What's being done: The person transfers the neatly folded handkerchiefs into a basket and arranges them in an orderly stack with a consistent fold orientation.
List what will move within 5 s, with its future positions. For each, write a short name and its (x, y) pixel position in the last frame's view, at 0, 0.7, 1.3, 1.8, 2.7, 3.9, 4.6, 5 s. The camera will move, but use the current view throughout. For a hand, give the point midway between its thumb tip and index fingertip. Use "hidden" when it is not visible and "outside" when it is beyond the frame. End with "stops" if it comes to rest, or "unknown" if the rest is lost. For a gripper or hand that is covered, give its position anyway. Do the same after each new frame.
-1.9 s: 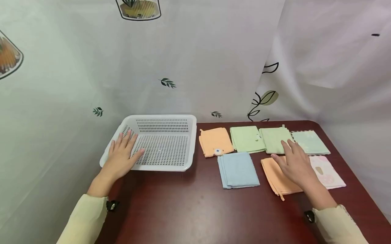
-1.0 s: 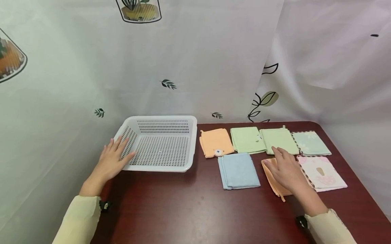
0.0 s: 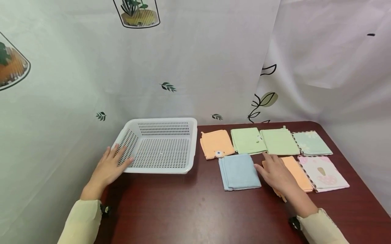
light blue folded handkerchief: (239, 172) (239, 172) (239, 172) (238, 172) (237, 172) (238, 169) (235, 165) (231, 161)
right hand: (259, 159) (253, 164) (250, 168) (251, 170) (248, 168) (242, 164) (239, 159) (235, 154)

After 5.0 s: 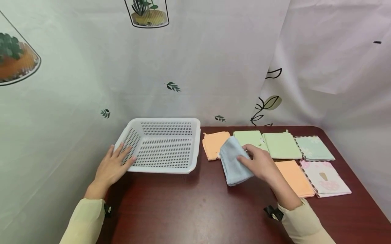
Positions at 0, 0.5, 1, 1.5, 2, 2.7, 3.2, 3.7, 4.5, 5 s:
light blue folded handkerchief: (235, 162) (230, 158) (226, 153) (224, 149) (221, 145) (216, 139) (212, 136) (206, 133) (197, 131) (189, 131)
right hand: (238, 156) (233, 151) (229, 146) (227, 142) (225, 138) (218, 131) (214, 129) (208, 127) (199, 124) (191, 125)

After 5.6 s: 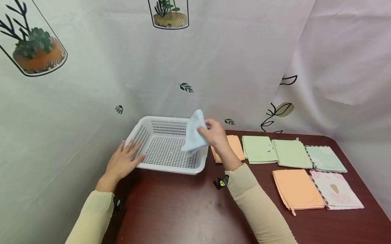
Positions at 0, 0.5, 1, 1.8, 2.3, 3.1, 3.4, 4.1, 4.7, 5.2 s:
light blue folded handkerchief: (195, 134) (191, 136) (187, 139) (183, 141) (179, 141) (173, 141) (174, 143) (174, 147) (174, 148) (177, 153)
right hand: (196, 126) (192, 129) (189, 131) (184, 134) (180, 135) (175, 137) (174, 138) (176, 144) (179, 142) (180, 139)

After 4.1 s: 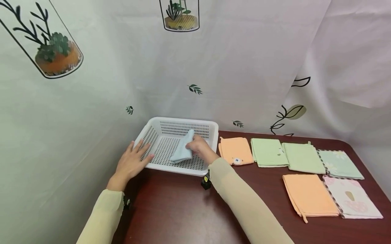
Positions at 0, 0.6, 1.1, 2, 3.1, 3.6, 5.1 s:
right hand: (184, 145) (187, 144) (188, 141) (200, 134) (215, 133) (222, 133) (236, 137)

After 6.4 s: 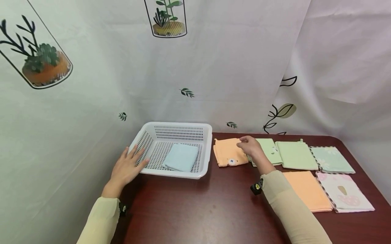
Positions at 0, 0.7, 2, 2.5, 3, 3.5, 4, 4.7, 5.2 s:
orange handkerchief with bear face: (230, 152) (230, 152) (227, 152) (226, 152) (227, 151) (228, 150) (229, 146) (230, 143) (231, 141)
right hand: (238, 142) (239, 144) (238, 150) (236, 153) (233, 148) (232, 144) (232, 139) (232, 135) (234, 133)

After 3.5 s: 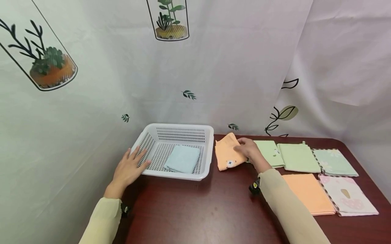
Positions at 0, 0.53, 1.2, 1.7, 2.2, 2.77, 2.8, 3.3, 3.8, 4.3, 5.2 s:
orange handkerchief with bear face: (230, 152) (231, 148) (232, 145) (233, 142) (233, 140) (233, 139) (233, 138) (231, 135) (229, 133) (227, 132) (221, 131)
right hand: (234, 145) (233, 141) (234, 137) (235, 135) (236, 132) (236, 130) (236, 130) (235, 128) (233, 125) (231, 124) (225, 124)

